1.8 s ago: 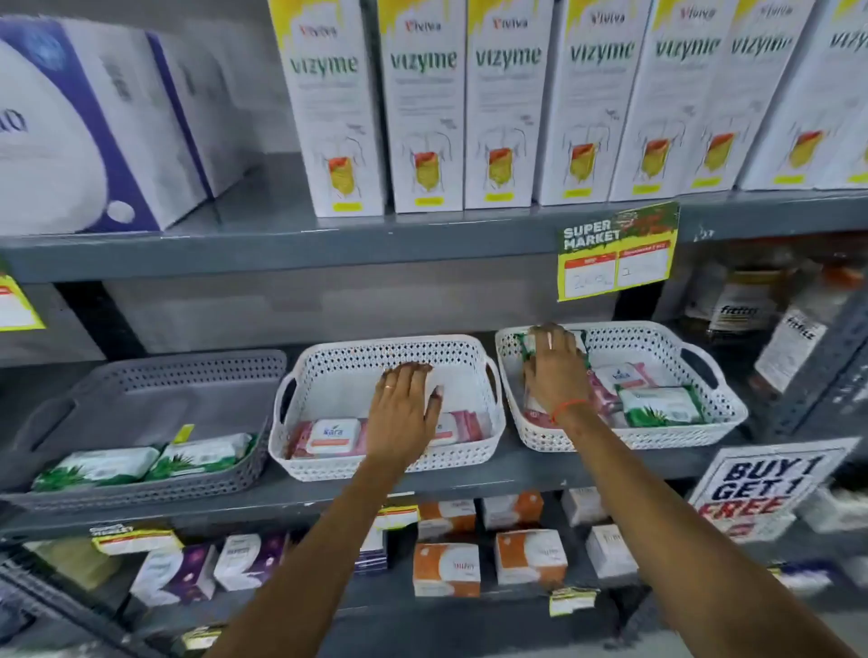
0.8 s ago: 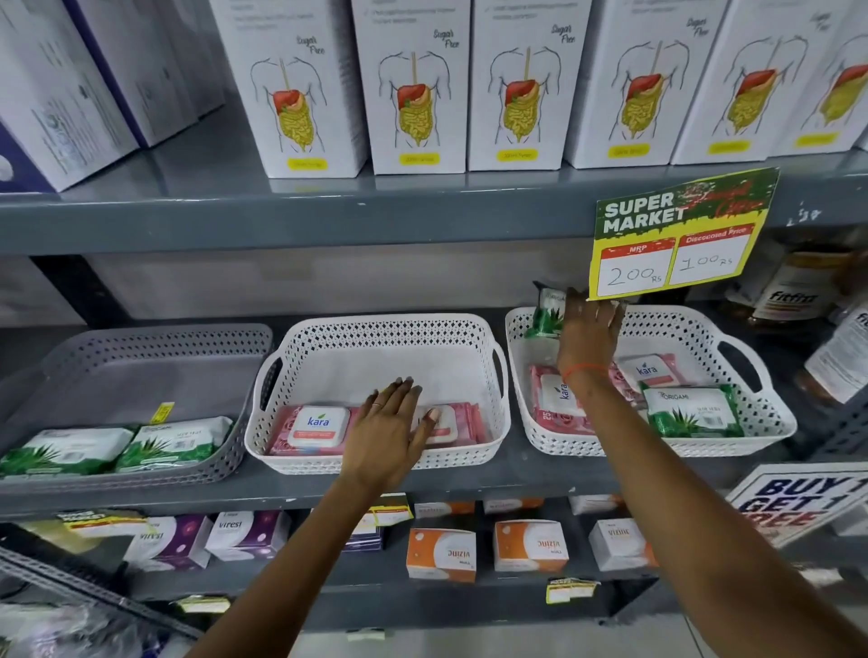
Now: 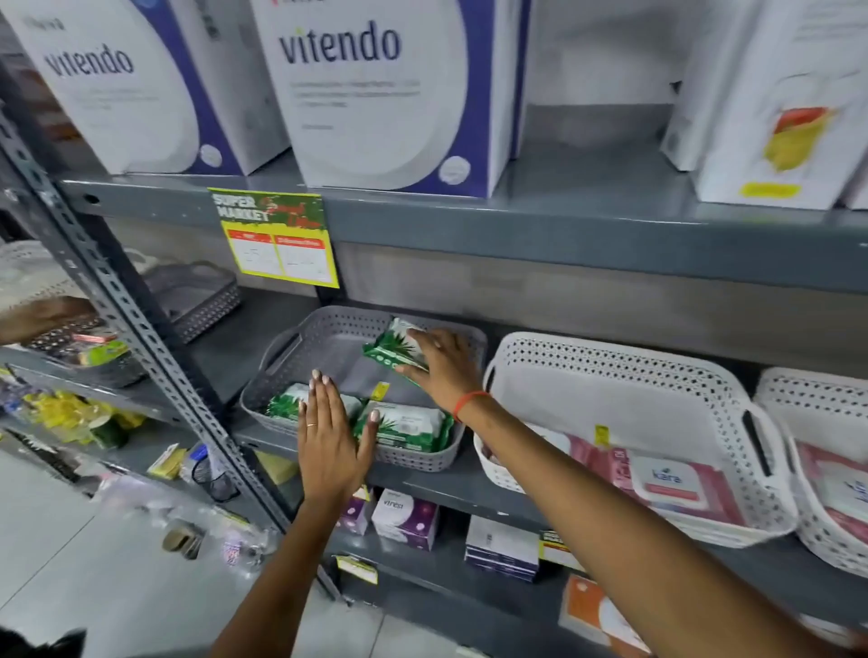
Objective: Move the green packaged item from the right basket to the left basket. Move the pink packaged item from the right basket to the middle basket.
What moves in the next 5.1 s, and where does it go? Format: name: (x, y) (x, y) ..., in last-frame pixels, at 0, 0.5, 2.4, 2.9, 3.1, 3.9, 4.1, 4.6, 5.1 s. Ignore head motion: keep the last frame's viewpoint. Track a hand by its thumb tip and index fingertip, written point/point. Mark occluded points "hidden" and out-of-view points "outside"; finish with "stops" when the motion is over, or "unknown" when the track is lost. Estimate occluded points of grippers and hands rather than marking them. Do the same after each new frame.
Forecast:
green and white wipes pack: (400, 346) (320, 385) (334, 379) stops
green and white wipes pack: hidden hidden outside (655, 386) (510, 367) (415, 400) stops
pink Kara wipes pack: (840, 491) (840, 491) (840, 491) (840, 491) (840, 491) (840, 491) (840, 491) (852, 492) (867, 449)
left hand: (373, 412)/(330, 385) (373, 417)/(321, 386) (668, 495)/(620, 457) (503, 450)/(471, 413) (464, 457)/(416, 415) (455, 457)/(413, 424) (509, 472)/(472, 434) (582, 482)/(546, 454) (579, 482)/(544, 453)
right hand: (400, 373)/(412, 336) (356, 371)/(354, 364) outside (632, 423)/(663, 370) (495, 401)/(519, 344) (474, 377)/(461, 367) (565, 383)/(551, 379) (797, 479)/(847, 488) (816, 460)/outside

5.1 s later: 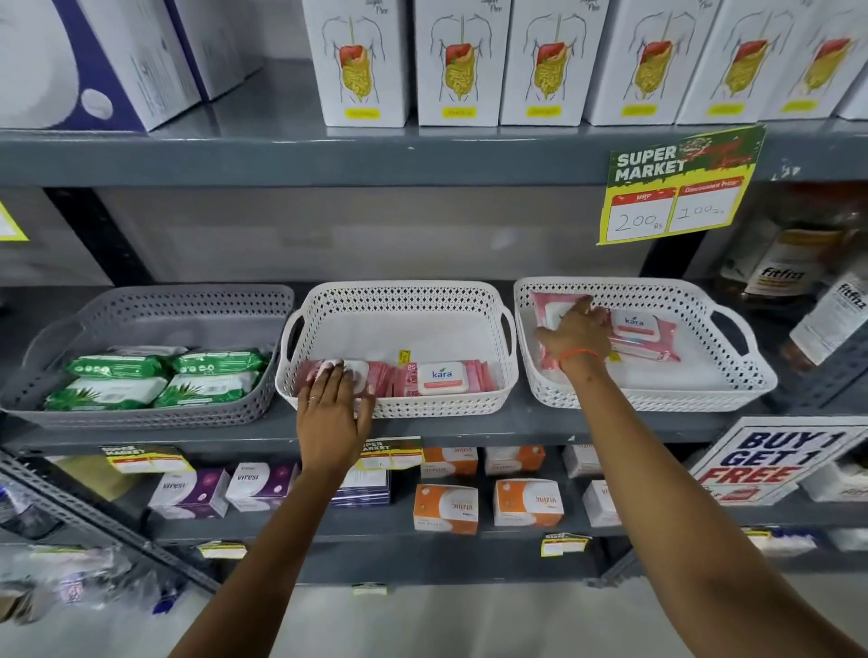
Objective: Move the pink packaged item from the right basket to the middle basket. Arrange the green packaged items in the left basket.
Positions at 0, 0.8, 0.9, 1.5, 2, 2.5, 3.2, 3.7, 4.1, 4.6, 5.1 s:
green and white wipes pack: (125, 362) (125, 362) (125, 362) (125, 362) (125, 362) (125, 362) (125, 362) (125, 362) (120, 362) (140, 342) (147, 342)
pink Kara wipes pack: (562, 320) (332, 351) (332, 348) (341, 348) stops
pink Kara wipes pack: (637, 332) (637, 332) (637, 332) (637, 332) (617, 333) (492, 292) (456, 354) stops
left hand: (367, 393)/(345, 379) (369, 387)/(322, 358) (369, 387)/(323, 355) (425, 384)/(403, 355) (428, 384)/(403, 354) (424, 384)/(396, 354) (344, 388)/(309, 359) (181, 392)/(151, 377) (120, 395)/(88, 374) (124, 399)/(97, 379) (148, 387)/(126, 358)
right hand: (537, 336)/(593, 303) (341, 361)/(340, 332) (343, 362)/(337, 333) (519, 302)/(513, 292) (594, 351)/(621, 314) (487, 324)/(510, 273) (364, 331)/(359, 320) (219, 339)/(219, 341) (118, 362)/(149, 342) (147, 360)/(137, 327) (214, 374)/(232, 349)

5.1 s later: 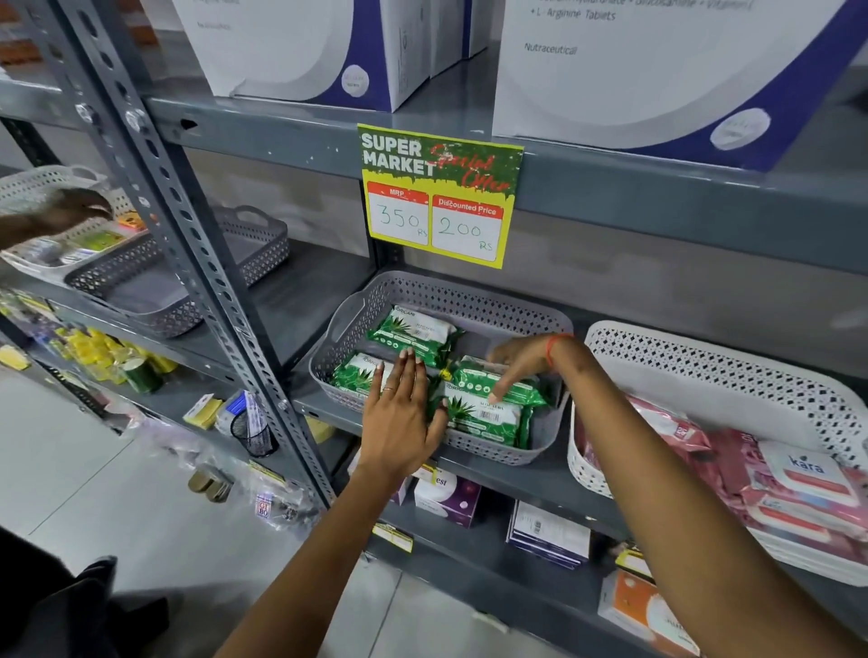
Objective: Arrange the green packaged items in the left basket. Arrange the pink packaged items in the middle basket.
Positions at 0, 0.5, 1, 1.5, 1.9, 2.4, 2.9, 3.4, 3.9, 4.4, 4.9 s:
green and white wipes pack: (496, 380) (496, 360) (504, 363) stops
pink Kara wipes pack: (660, 425) (660, 425) (660, 425) (661, 399) (643, 399) (627, 388) stops
pink Kara wipes pack: (793, 475) (793, 475) (793, 475) (793, 475) (793, 475) (793, 475) (793, 475) (772, 433) (756, 429) (763, 431) (771, 435)
left hand: (443, 401)/(417, 357) (447, 399)/(415, 365) (510, 419)/(471, 367) (608, 438)/(552, 385) (603, 436)/(548, 390) (608, 441)/(556, 388) (648, 461)/(596, 394) (730, 496)/(668, 422) (729, 499)/(665, 426) (732, 496)/(664, 425) (576, 394)/(574, 395)
right hand: (493, 401)/(495, 368) (493, 388)/(495, 333) (540, 353)/(553, 334) (643, 389)/(662, 380) (679, 414)/(633, 365) (626, 418)/(635, 366) (641, 411)/(663, 385) (784, 476)/(764, 400) (751, 464)/(747, 399) (743, 437)/(736, 378) (615, 335)/(607, 329)

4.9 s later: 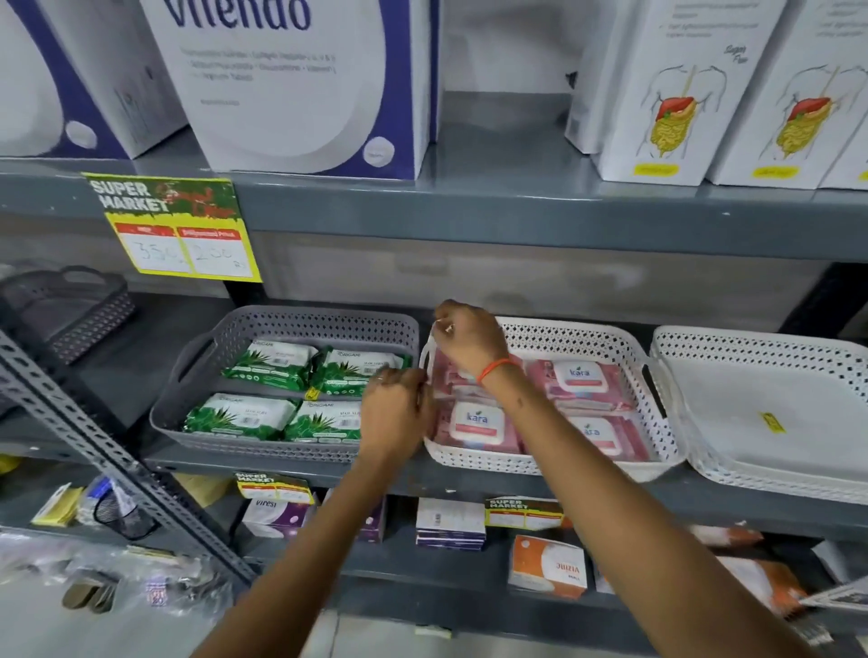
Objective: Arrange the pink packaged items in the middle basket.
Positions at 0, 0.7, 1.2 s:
left hand: (406, 382)/(410, 384) (311, 381)/(298, 351) (501, 398)/(479, 358)
right hand: (432, 325)/(430, 321) (314, 396)/(334, 362) (524, 387)/(541, 355)

